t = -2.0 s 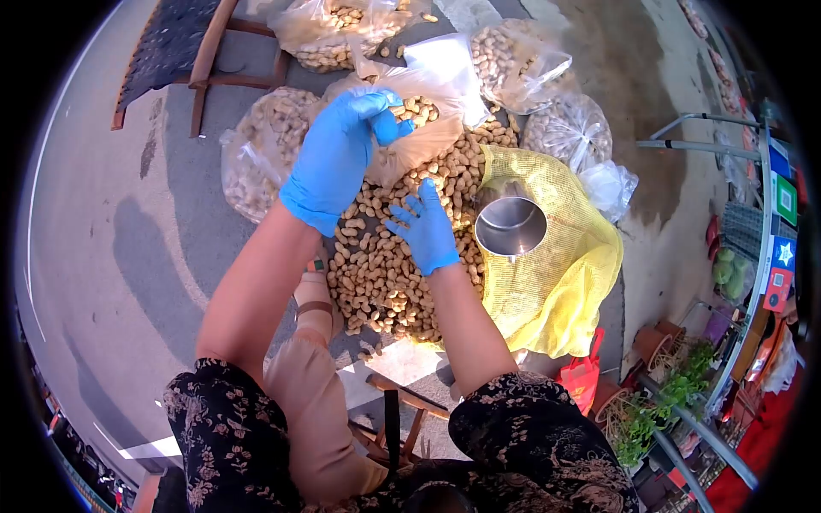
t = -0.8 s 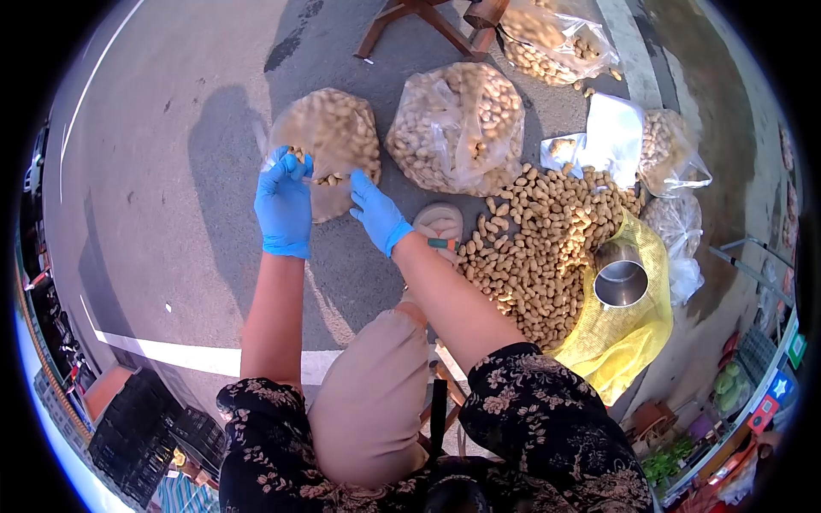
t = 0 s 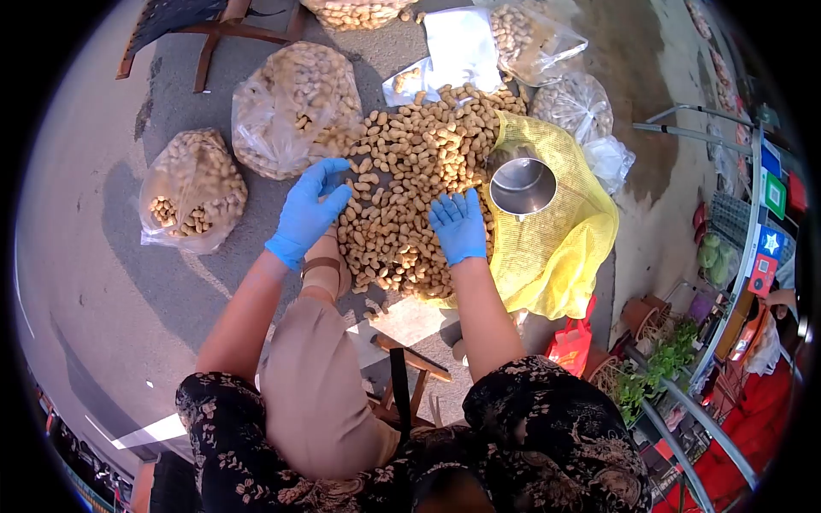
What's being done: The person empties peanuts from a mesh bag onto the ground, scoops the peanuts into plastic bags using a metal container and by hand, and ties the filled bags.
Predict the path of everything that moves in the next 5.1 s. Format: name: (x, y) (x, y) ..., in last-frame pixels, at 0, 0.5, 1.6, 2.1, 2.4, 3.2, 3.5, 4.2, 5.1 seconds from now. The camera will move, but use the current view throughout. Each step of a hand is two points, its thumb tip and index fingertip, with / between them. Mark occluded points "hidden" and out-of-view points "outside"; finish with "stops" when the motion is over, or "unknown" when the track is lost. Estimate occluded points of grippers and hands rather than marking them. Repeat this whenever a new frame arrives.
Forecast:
small clear bag of peanuts: (194, 190) (194, 190) (194, 190) (194, 190) (194, 190) (194, 190) (173, 194) (174, 220) (187, 186)
steel cup with handle: (521, 183) (521, 180) (465, 110) (477, 155) (476, 167) (411, 142) (213, 242) (151, 214) (310, 152)
cupful of peanuts: hidden hidden hidden (460, 157) (479, 167) (393, 143) (196, 252) (150, 259) (162, 209)
left hand: (347, 193)/(342, 164) (414, 178)/(420, 113) (433, 180)/(396, 131) (481, 172)/(448, 137) (463, 184)/(476, 164) (172, 223)/(161, 227) (147, 263)/(142, 249) (137, 290)/(127, 277) (200, 257)/(177, 243)
right hand: (473, 191)/(453, 195) (510, 203)/(506, 214) (484, 136)/(504, 109) (477, 191)/(511, 178) (493, 188)/(483, 193) (421, 192)/(422, 210) (238, 250)/(257, 256) (166, 235)/(173, 230) (327, 184)/(334, 201)

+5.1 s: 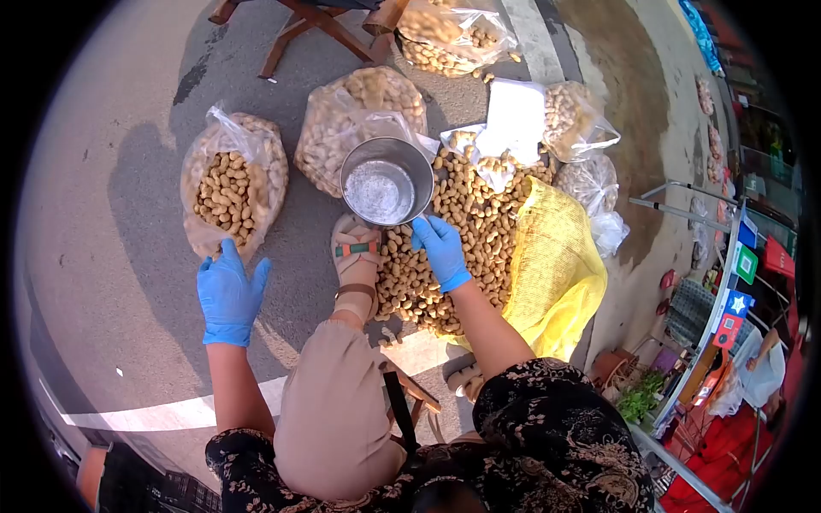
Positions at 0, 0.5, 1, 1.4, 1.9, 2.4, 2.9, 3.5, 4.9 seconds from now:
steel cup with handle: (386, 181) (601, 227) (597, 256) stops
empty clear plastic bag: (609, 232) (609, 232) (609, 232) (609, 232) (639, 231) (596, 321) (570, 419) (646, 336) (583, 251)
stack of white plastic bags: (508, 124) (508, 124) (514, 127) (491, 117) (535, 123) (600, 215) (612, 299) (603, 191) (603, 191)
left hand: (260, 258)/(234, 235) (446, 198)/(448, 167) (542, 169)/(559, 140) (509, 150)/(512, 125) (559, 176)/(566, 153) (637, 271)/(637, 267) (620, 419)/(629, 400) (642, 386)/(650, 320) (567, 249)/(560, 227)
right hand: (415, 219)/(414, 236) (594, 243)/(579, 245) (575, 272)/(573, 272) (616, 252)/(622, 249) (608, 235)/(623, 226) (563, 410)/(568, 398) (611, 447)/(618, 410) (665, 382)/(668, 371) (634, 377)/(620, 366)

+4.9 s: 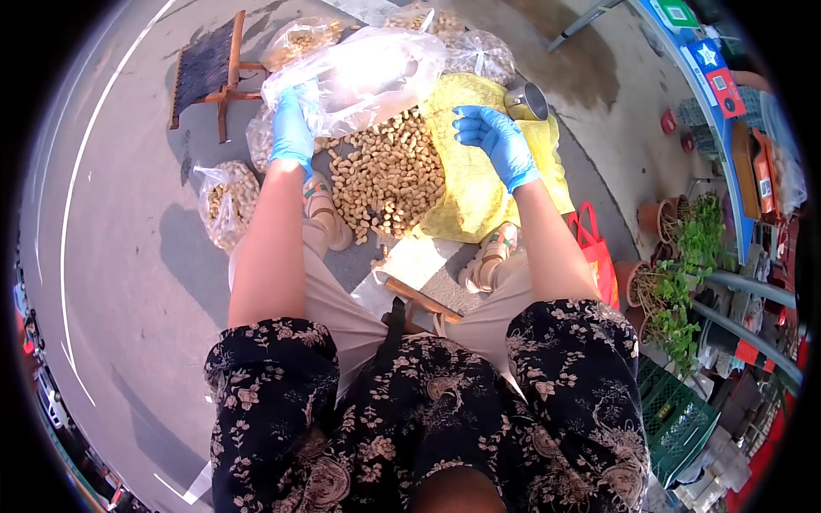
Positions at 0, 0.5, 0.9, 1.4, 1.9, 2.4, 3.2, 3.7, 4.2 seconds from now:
steel cup with handle: (526, 103) (526, 103) (526, 103) (526, 103) (526, 103) (512, 97) (447, 124) (448, 112) (384, 164)
empty clear plastic bag: (359, 80) (380, 109) (367, 102) stops
left hand: (289, 88)/(302, 84) (339, 125)/(342, 136) (333, 89)/(313, 70) (374, 126)/(371, 102) (367, 172)/(356, 162) (395, 189)/(383, 151) (387, 175)/(388, 167) (431, 137)/(428, 112) (356, 169)/(363, 158)
right hand: (485, 109)/(460, 113) (401, 121)/(398, 111) (387, 111)/(395, 81) (405, 107)/(399, 95) (539, 115)/(542, 125) (524, 113)/(528, 110) (463, 127)/(470, 119) (477, 121)/(487, 122) (427, 132)/(429, 137)

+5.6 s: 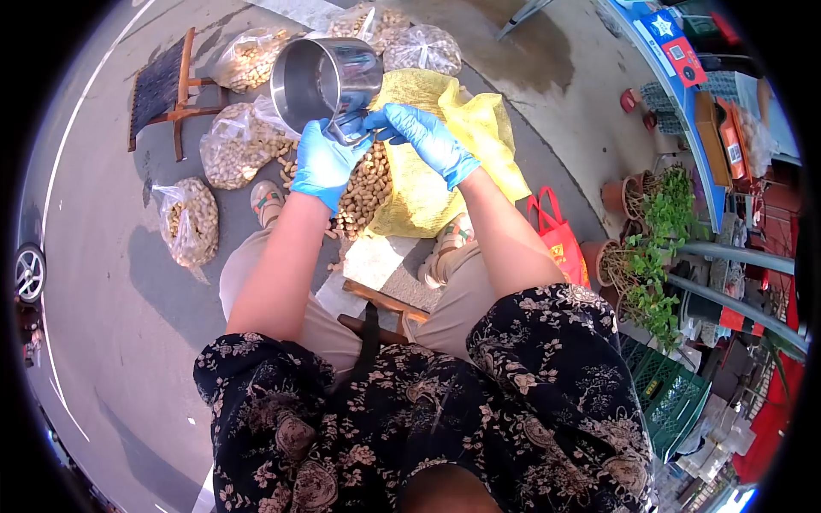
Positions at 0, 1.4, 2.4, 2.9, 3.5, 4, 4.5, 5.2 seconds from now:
steel cup with handle: (326, 85) (259, 126) (314, 196) (311, 183) (398, 121) (424, 147) (440, 122) (394, 140)
yellow mesh sack: (439, 154) (438, 128) (473, 120) (454, 120) stops
left hand: (323, 117)/(350, 103) (266, 152)/(279, 151) (314, 210)/(288, 222) (318, 198)/(316, 198) (391, 167)/(381, 157) (336, 179)/(301, 173) (329, 163)/(304, 162) (337, 151)/(323, 158)
right hand: (387, 115)/(372, 121) (439, 117)/(430, 120) (534, 98)/(524, 96) (470, 138)/(482, 120) (406, 139)/(397, 140) (423, 165)/(449, 149) (432, 144)/(458, 126) (379, 158)/(407, 149)

